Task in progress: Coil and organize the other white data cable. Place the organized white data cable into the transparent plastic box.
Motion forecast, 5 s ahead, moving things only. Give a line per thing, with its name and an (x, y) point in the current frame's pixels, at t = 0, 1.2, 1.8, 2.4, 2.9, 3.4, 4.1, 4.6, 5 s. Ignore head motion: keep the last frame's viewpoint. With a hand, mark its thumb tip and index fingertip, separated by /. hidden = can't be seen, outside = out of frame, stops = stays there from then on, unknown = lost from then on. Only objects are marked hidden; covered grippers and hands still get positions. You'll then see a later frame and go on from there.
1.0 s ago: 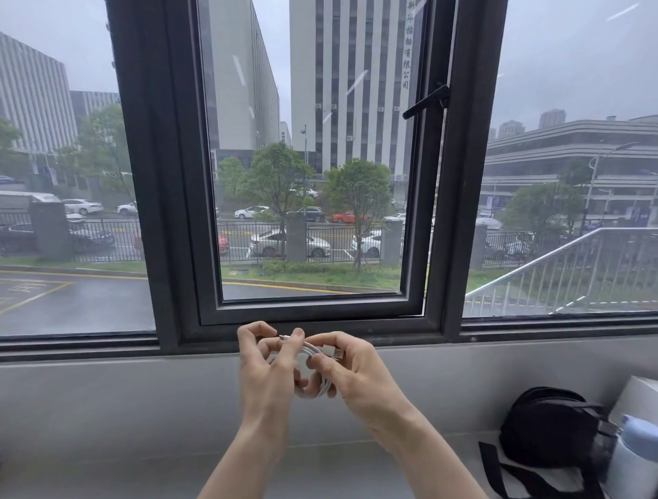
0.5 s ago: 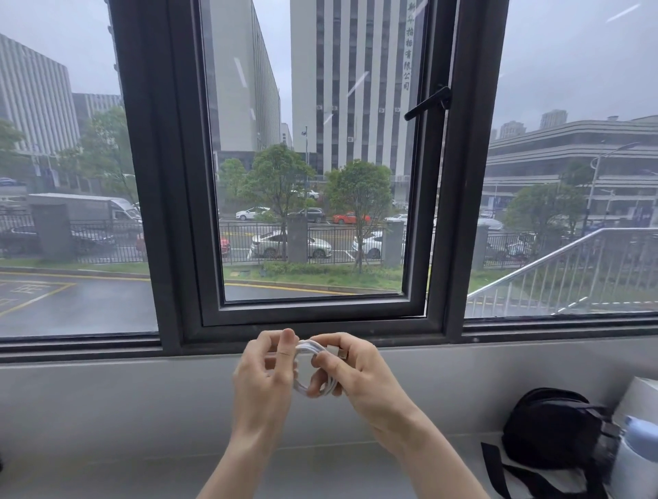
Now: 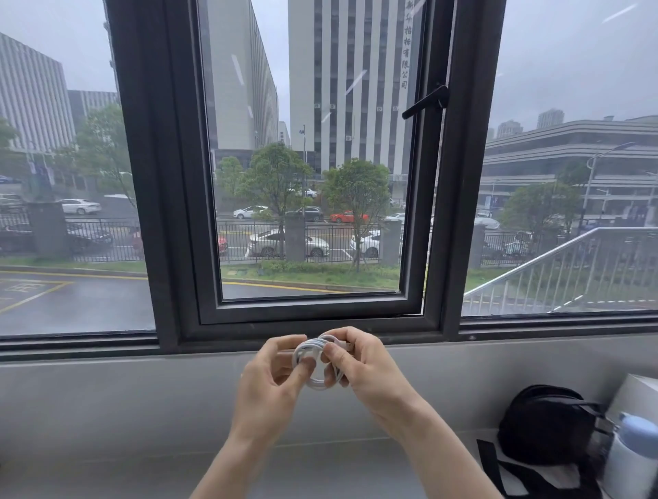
coiled white data cable: (318, 362) (327, 360) (325, 370) (327, 366) (325, 372) (313, 415) outside outside outside
left hand: (316, 356)/(308, 341) (309, 357)/(308, 349) (303, 357)/(299, 358) (309, 361)/(299, 353) (311, 366)/(307, 358) (302, 409)/(296, 400) outside outside outside
right hand: (324, 345)/(318, 346) (331, 339)/(326, 355) (320, 368)/(319, 355) (325, 355)/(324, 345) (330, 357)/(323, 349) (321, 405)/(317, 391) outside outside outside

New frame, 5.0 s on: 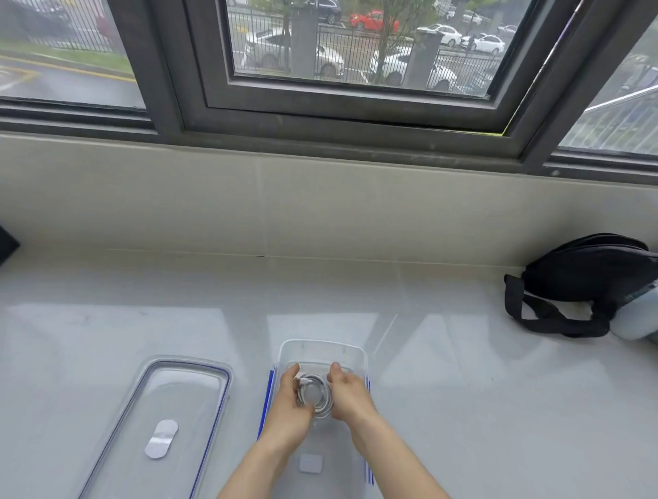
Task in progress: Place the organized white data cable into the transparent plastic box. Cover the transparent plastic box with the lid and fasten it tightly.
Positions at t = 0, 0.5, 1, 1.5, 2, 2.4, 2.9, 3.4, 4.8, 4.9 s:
coiled white data cable: (314, 393) (316, 377) stops
clear lid with blue trim: (161, 434) (161, 434) (161, 434) (138, 450) (141, 378) (252, 345) (324, 371) (322, 411) (319, 378) (319, 377)
clear plastic box with blue latches: (318, 428) (318, 428) (318, 428) (318, 428) (318, 428) (318, 428) (318, 428) (318, 428) (318, 391) (319, 390)
left hand: (309, 407)/(298, 367) (291, 374)/(289, 343) (155, 367)/(149, 345) (114, 429)/(102, 407) (120, 371)/(121, 336) (276, 310)/(272, 292) (278, 353)/(263, 332) (279, 410)/(274, 379) (285, 375)/(254, 362) (285, 374)/(258, 358)
right hand: (334, 364)/(320, 377) (334, 345)/(324, 359) (216, 372)/(214, 378) (187, 423)/(221, 413) (195, 352)/(228, 346) (278, 303)/(271, 299) (370, 350)/(369, 338) (361, 395)/(372, 387) (347, 365)/(368, 373) (346, 366)/(359, 373)

